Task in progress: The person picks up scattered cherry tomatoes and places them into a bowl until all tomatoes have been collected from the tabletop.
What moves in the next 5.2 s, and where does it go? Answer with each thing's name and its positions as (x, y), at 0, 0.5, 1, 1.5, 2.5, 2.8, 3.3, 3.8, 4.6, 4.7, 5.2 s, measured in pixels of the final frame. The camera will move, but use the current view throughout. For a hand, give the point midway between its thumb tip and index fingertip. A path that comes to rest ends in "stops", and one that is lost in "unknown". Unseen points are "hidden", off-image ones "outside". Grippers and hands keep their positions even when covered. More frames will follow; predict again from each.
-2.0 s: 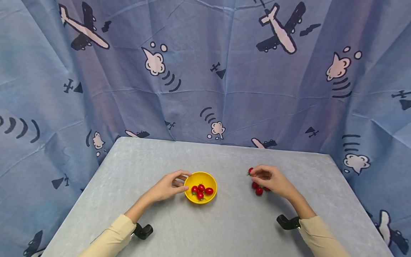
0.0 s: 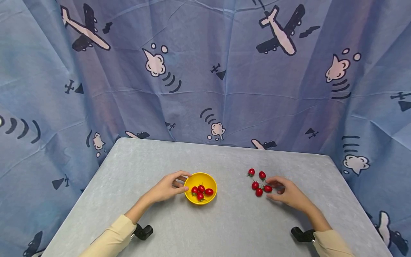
red cherry tomato: (268, 189) (268, 189) (270, 184) (272, 178) (252, 171) (244, 171) (232, 172) (219, 174) (206, 185) stops
right hand: (272, 188) (271, 188) (275, 184) (276, 178) (256, 172) (249, 171) (237, 173) (224, 175) (217, 181) (218, 180) (234, 177)

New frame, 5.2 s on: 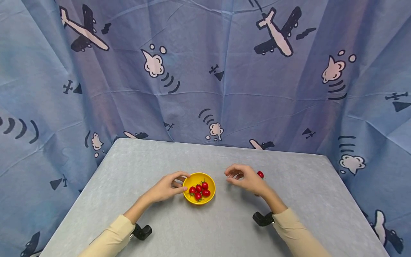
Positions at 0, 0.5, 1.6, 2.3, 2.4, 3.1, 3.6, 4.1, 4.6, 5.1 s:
red cherry tomato: (260, 174) (260, 174) (260, 174) (260, 174) (260, 174) (261, 173) (262, 172) (260, 174) (249, 171) (238, 173)
right hand: (232, 177) (251, 175) (269, 175) (265, 173) (264, 174) (265, 174) (266, 173) (265, 174) (254, 172) (243, 173)

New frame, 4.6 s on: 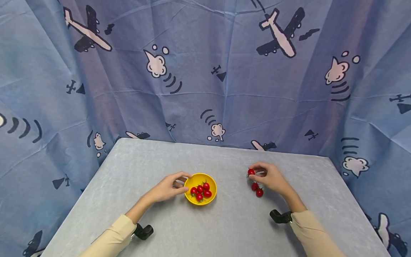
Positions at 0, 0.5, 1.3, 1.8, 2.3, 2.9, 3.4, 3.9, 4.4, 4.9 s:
red cherry tomato: (251, 172) (240, 174) (225, 175) (214, 179) (210, 188) stops
right hand: (256, 173) (245, 174) (230, 177) (218, 180) (216, 182) (229, 178) (249, 177) (263, 182) (268, 188) (267, 191)

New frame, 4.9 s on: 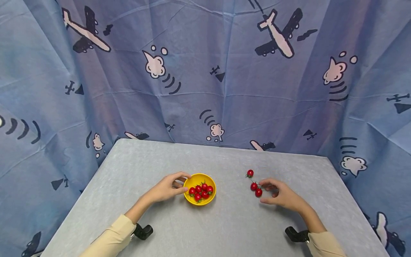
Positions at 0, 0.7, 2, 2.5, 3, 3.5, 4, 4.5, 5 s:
red cherry tomato: (258, 193) (257, 191) (256, 190) (258, 184) (253, 180) (243, 177) (230, 174) (219, 175) (210, 177)
right hand: (266, 191) (263, 191) (262, 191) (263, 185) (258, 180) (249, 178) (236, 176) (225, 176) (217, 178)

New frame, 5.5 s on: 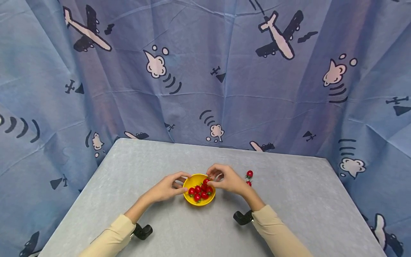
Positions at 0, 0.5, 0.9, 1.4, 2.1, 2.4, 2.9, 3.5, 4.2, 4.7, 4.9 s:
red cherry tomato: (249, 183) (249, 183) (249, 183) (249, 183) (249, 183) (249, 183) (247, 185) (248, 183) (248, 178) (244, 175) (242, 174)
right hand: (214, 180) (224, 179) (242, 179) (255, 180) (256, 185) (254, 184) (252, 185) (252, 184) (252, 179) (248, 176) (246, 175)

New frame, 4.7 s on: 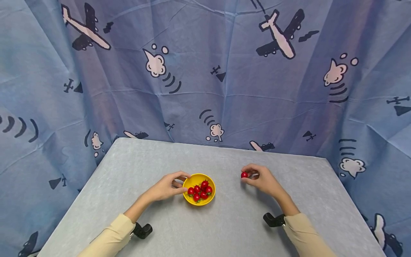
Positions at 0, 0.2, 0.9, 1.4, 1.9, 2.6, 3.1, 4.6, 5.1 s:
red cherry tomato: (244, 175) (242, 174) (229, 173) (218, 175) (212, 178) (210, 184) stops
right hand: (248, 176) (246, 175) (233, 174) (222, 176) (217, 179) (219, 179) (238, 178) (260, 176) (257, 172)

